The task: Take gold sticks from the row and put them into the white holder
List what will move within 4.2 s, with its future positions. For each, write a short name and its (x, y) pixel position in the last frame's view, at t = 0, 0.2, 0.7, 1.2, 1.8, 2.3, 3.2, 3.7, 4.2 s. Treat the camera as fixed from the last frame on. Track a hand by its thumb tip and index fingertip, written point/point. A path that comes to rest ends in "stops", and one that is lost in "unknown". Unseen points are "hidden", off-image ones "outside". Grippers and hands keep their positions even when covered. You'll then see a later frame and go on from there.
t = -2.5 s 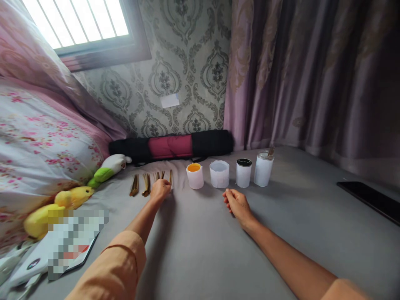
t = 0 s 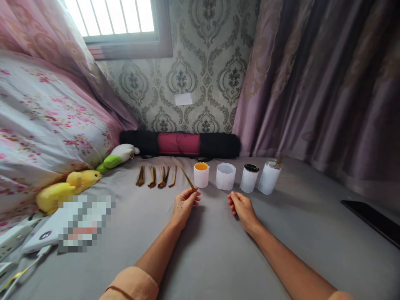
gold stick with bent tip: (188, 178) (189, 174) (203, 170) (216, 181) (224, 192) (229, 193) stops
left hand: (199, 193)/(199, 189) (198, 194)/(200, 189) (200, 197)/(205, 192) (201, 203)/(208, 195) (208, 207)/(213, 201) (209, 208)/(214, 204) (208, 202)/(210, 200) (211, 201)/(212, 202) (211, 203)/(216, 206)
right hand: (231, 192)/(228, 199) (231, 192)/(227, 198) (230, 193)/(226, 197) (229, 194)/(225, 194) (225, 198)/(222, 192) (225, 196)/(222, 194) (228, 195)/(225, 195) stops

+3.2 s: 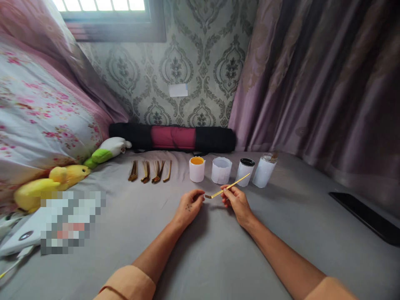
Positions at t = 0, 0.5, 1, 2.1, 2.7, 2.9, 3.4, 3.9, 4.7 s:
left hand: (204, 196)/(206, 194) (207, 195)/(208, 196) (208, 197)/(212, 200) (208, 200)/(210, 201) stops
right hand: (224, 189)/(221, 189) (225, 189)/(222, 189) (224, 190)/(221, 189) (228, 190)/(223, 188) (239, 184)/(232, 183) (242, 183)/(236, 182) (248, 180)/(242, 182) stops

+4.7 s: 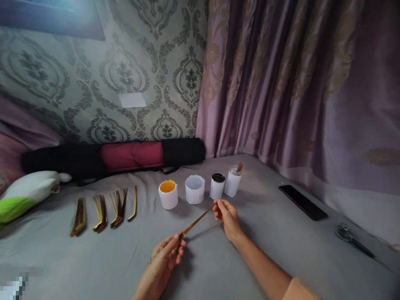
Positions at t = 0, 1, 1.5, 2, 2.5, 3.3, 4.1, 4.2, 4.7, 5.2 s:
gold stick with bent tip: (198, 220) (202, 216) (225, 197) (240, 182) (249, 169) (250, 156) (239, 163) (238, 163) stops
left hand: (182, 236)/(185, 235) (178, 234)/(183, 232) (173, 233)/(178, 229) (173, 235)/(177, 229) (174, 237)/(177, 230) (174, 237)/(177, 229) (174, 236)/(177, 229) (174, 236)/(177, 229) (173, 233)/(177, 228) (171, 232)/(176, 228)
right hand: (219, 201)/(215, 203) (223, 194)/(219, 196) (244, 178)/(240, 180) (258, 162)/(255, 165) (269, 146)/(265, 150) (267, 137)/(262, 139) (245, 146)/(242, 149) (244, 148)/(241, 150) (241, 154)/(239, 154) unknown

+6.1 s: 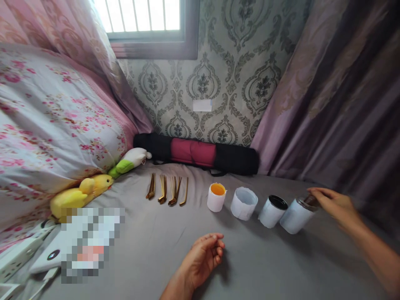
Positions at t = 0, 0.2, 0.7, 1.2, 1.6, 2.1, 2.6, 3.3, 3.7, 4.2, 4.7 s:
left hand: (218, 237)/(221, 236) (218, 237)/(222, 236) (218, 237)/(222, 236) (218, 237)/(222, 236) (219, 239)/(223, 237) (219, 240)/(222, 236) (219, 239)/(222, 237) (219, 239)/(222, 236) (220, 239)/(223, 237) (216, 231)/(215, 230) (198, 212)/(197, 214)
right hand: (313, 191)/(308, 190) (312, 191)/(309, 191) (315, 191)/(309, 190) (324, 188)/(315, 189) (338, 191)/(328, 192) (355, 195)/(344, 198) (350, 205)/(344, 209) (252, 225)/(247, 233) (244, 231)/(239, 240) (243, 234)/(239, 242) (244, 235)/(239, 243)

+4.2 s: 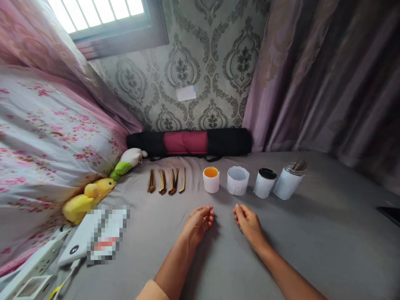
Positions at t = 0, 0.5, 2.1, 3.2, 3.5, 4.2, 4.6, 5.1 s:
left hand: (212, 208)/(212, 208) (195, 195)/(195, 197) (184, 189)/(184, 188) stops

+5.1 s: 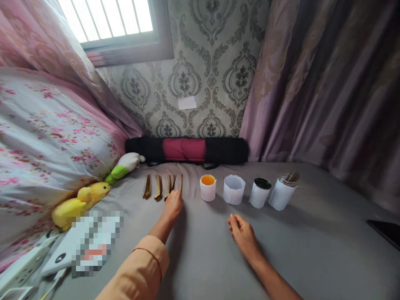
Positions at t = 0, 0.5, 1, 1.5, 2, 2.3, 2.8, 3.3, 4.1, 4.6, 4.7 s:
gold stick with bent tip: hidden hidden (182, 182) (184, 182) (186, 186) (187, 189) (189, 192) (189, 200) (191, 208) (197, 201) (199, 202)
left hand: (178, 197)/(180, 197) (179, 197)/(180, 196) (181, 194)/(181, 195) (185, 193)/(186, 193) (190, 195)/(190, 195) (193, 199)/(193, 197) (197, 205)/(198, 203) (200, 214)/(201, 211) (202, 229)/(204, 221) (205, 230)/(207, 222) (205, 231)/(208, 222)

